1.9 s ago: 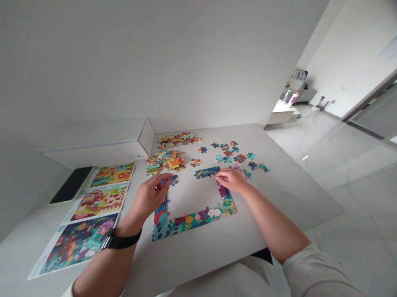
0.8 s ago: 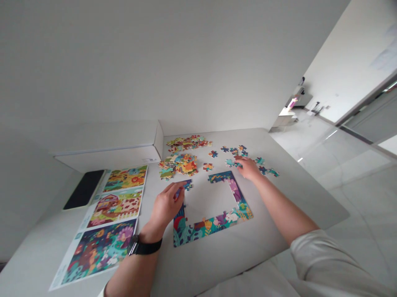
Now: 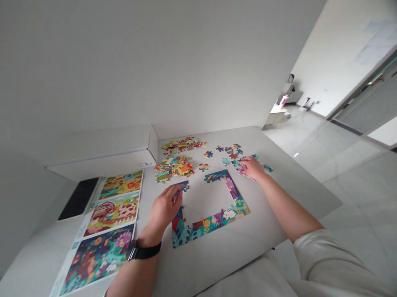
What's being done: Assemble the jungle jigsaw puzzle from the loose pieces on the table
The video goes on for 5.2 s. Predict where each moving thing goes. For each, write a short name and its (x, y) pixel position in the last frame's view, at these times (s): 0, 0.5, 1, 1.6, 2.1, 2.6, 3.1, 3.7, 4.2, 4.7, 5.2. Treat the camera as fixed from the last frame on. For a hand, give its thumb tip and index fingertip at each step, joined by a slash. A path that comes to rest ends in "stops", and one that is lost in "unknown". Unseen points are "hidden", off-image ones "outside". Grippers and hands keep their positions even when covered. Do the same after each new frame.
navy edge piece with orange flower: (237, 147) (237, 147) (237, 147) (237, 147) (237, 147) (237, 147) (236, 147) (224, 149) (200, 180) (196, 182) (193, 178)
left hand: (181, 192)/(184, 187) (181, 193)/(184, 187) (181, 193)/(184, 188) (182, 194)/(184, 189) (201, 180)/(202, 178) (219, 163)/(222, 159) (210, 161)/(212, 156) (180, 171)/(177, 168) (188, 180)/(184, 178) (193, 183)/(186, 180) (178, 180)/(177, 177)
right hand: (244, 166)/(237, 164) (257, 166)/(251, 161) (253, 173)/(248, 170) (267, 171)/(259, 168) (258, 158)/(252, 153) (246, 153)/(241, 151) (235, 149)/(237, 145) (224, 150)/(228, 147) (203, 182)/(205, 176) (201, 186)/(196, 176) (198, 180)/(191, 178)

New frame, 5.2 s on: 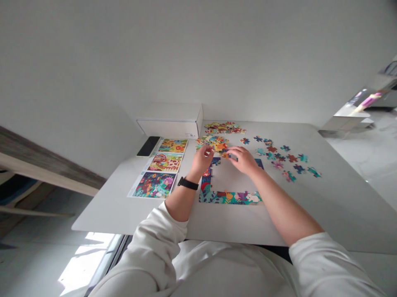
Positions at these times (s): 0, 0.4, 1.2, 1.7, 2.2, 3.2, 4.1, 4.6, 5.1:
left hand: (212, 153)/(212, 150) (215, 162)/(219, 159) (216, 163)/(220, 161) (216, 164)/(219, 162) (215, 159)/(217, 158) (214, 156)/(217, 155) stops
right hand: (230, 158)/(224, 155) (229, 164)/(224, 161) (227, 165)/(224, 163) (226, 163)/(222, 158) (285, 128)/(281, 125) (270, 147)/(270, 145) (272, 147)/(266, 146) (265, 148)/(265, 140) (269, 140)/(268, 138)

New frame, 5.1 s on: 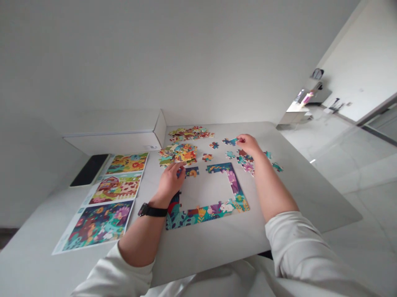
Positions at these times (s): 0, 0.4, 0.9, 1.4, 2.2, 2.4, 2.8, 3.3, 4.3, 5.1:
blue and teal edge piece: (234, 141) (230, 138) (200, 173) (195, 173) (200, 172) (200, 172) (199, 172) (199, 171) (202, 171) (204, 170)
left hand: (183, 169)/(186, 165) (186, 170)/(190, 165) (196, 172)/(196, 166) (194, 169)/(189, 166) (193, 176)/(196, 171) (193, 178)/(196, 173) (194, 178)/(197, 174) (199, 182)/(198, 172) (200, 183)/(198, 172) (179, 202)/(179, 176)
right hand: (236, 142)/(236, 141) (234, 136)/(235, 136) (204, 171)/(205, 169) (204, 176)/(198, 174) (210, 172)/(204, 171) (209, 172)/(203, 170) (208, 171)/(203, 170) (208, 173)/(202, 170) (208, 171)/(207, 169) (237, 184)/(230, 173)

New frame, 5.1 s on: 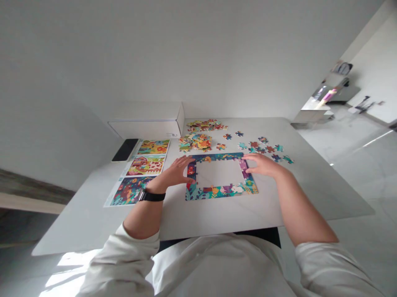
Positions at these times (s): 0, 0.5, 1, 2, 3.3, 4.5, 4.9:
orange and brown puzzle piece: (221, 146) (221, 146) (221, 146) (221, 146) (223, 145) (214, 168) (212, 172)
left hand: (194, 181)/(195, 160) (191, 185)/(194, 162) (191, 185)/(192, 164) (192, 161)/(194, 157) (192, 161)/(194, 157) (213, 170)/(212, 163) (210, 173)/(209, 172)
right hand: (247, 171)/(241, 161) (245, 179)/(238, 165) (244, 179)/(236, 166) (247, 160)/(243, 157) (224, 147)/(225, 144) (216, 170)/(215, 165) (215, 174)/(215, 171)

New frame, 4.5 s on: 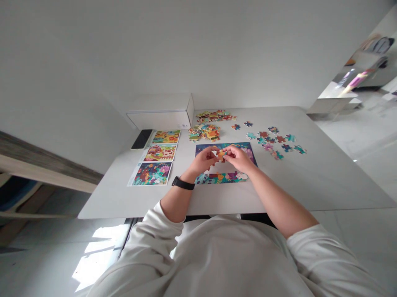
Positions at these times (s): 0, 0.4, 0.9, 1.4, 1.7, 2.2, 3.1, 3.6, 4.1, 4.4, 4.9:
orange and brown puzzle piece: (221, 155) (219, 159) (217, 167) stops
left hand: (220, 157)/(219, 151) (217, 159)/(216, 159) (215, 166)/(215, 167) (212, 167)/(214, 167) (212, 168)/(214, 166) (213, 170)/(214, 167) (207, 146)/(206, 150) (193, 135)/(194, 145) (186, 140)/(187, 142) stops
right hand: (223, 157)/(222, 153) (222, 161)/(222, 158) (221, 168)/(219, 165) (220, 171)/(218, 165) (220, 171)/(219, 167) (219, 171)/(219, 167) (223, 161)/(221, 160) (224, 160)/(223, 159) (239, 130)/(238, 130) (233, 128)/(239, 126) (234, 126)/(236, 123)

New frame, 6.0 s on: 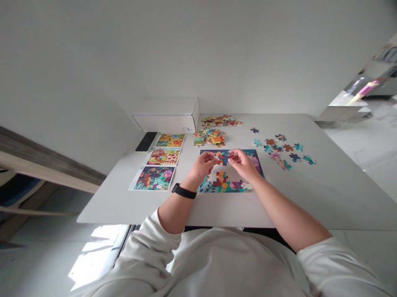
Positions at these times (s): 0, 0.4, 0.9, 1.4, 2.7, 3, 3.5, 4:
navy and red puzzle piece: (223, 158) (221, 158) (220, 162) (220, 167) (220, 167) stops
left hand: (222, 159)/(214, 157) (220, 159)/(213, 156) (214, 160)/(211, 153) (214, 168)/(217, 161) (212, 167)/(219, 164) (216, 169)/(220, 167) (218, 171)/(220, 171) (223, 163)/(221, 160)
right hand: (228, 159)/(228, 154) (228, 164)/(226, 160) (227, 167)/(223, 163) (227, 171)/(222, 169) (229, 170)/(223, 171) (228, 170)/(222, 172) (227, 170)/(220, 172) (238, 154)/(232, 144)

